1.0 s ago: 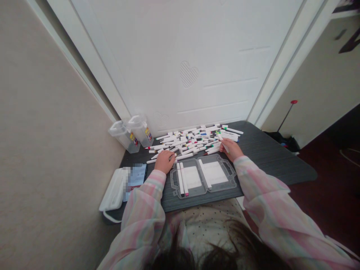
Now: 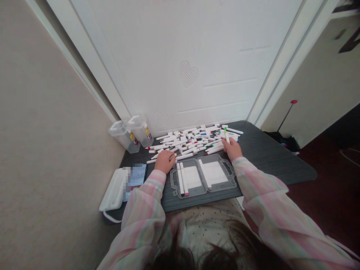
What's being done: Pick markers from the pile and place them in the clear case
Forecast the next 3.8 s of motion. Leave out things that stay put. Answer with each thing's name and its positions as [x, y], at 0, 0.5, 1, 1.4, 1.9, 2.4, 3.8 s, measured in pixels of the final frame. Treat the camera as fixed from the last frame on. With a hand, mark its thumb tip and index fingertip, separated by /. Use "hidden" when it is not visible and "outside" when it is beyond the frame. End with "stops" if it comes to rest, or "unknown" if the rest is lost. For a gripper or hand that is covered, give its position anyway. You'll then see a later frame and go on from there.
left hand: [177, 156]/[175, 155] [171, 153]/[168, 153] [176, 156]/[174, 158] [175, 155]/[174, 156] [175, 155]/[174, 154] [177, 156]/[174, 156] [167, 153]/[164, 152]

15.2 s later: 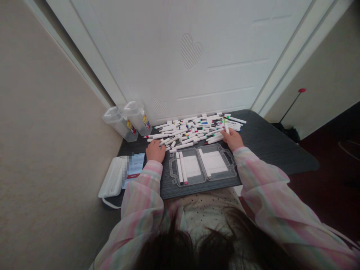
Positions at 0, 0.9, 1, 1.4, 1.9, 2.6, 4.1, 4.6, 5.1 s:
left hand: [162, 146]/[161, 142] [163, 145]/[161, 143] [163, 145]/[162, 143] [166, 148]/[170, 144] [167, 147]/[173, 145] [161, 143]/[162, 145] [163, 145]/[164, 144] [164, 144]/[162, 144] [157, 139]/[156, 140]

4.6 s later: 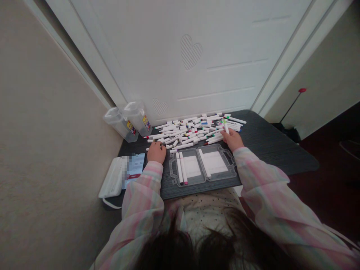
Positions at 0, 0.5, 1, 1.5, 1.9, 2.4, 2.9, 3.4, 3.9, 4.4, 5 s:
white marker with lime green ends: [227, 129] [227, 129] [227, 128] [227, 128] [233, 123] [209, 127] [215, 129] stops
left hand: [164, 145]/[162, 144] [157, 139]/[156, 141] [165, 146]/[163, 145] [166, 145]/[164, 144] [168, 142]/[170, 140] [181, 129]/[181, 125] [172, 119]/[172, 122] [167, 126]/[167, 127] [178, 132]/[180, 135] [169, 125]/[171, 126] [174, 128]/[177, 131]

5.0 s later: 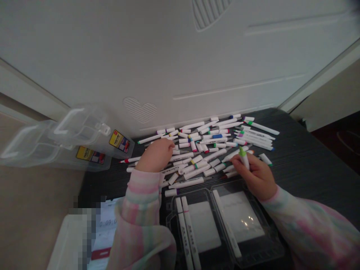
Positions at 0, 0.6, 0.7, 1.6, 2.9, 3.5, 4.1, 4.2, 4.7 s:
white marker with lime green ends: [245, 161] [256, 153] [257, 153] [253, 154] [244, 158] [244, 158] [247, 152] stops
left hand: [170, 147]/[175, 148] [177, 149]/[178, 150] [181, 152]/[182, 152] [187, 154]/[189, 156] [180, 158]/[179, 162] [187, 159]/[182, 162] [187, 160]/[183, 162] [187, 159]/[183, 161] [185, 155]/[180, 158]
right hand: [233, 162]/[231, 166] [244, 156]/[239, 156] [245, 155]/[239, 156] [241, 157]/[237, 159] [234, 160]/[232, 161] [235, 160]/[232, 161] [247, 145]/[238, 151] stops

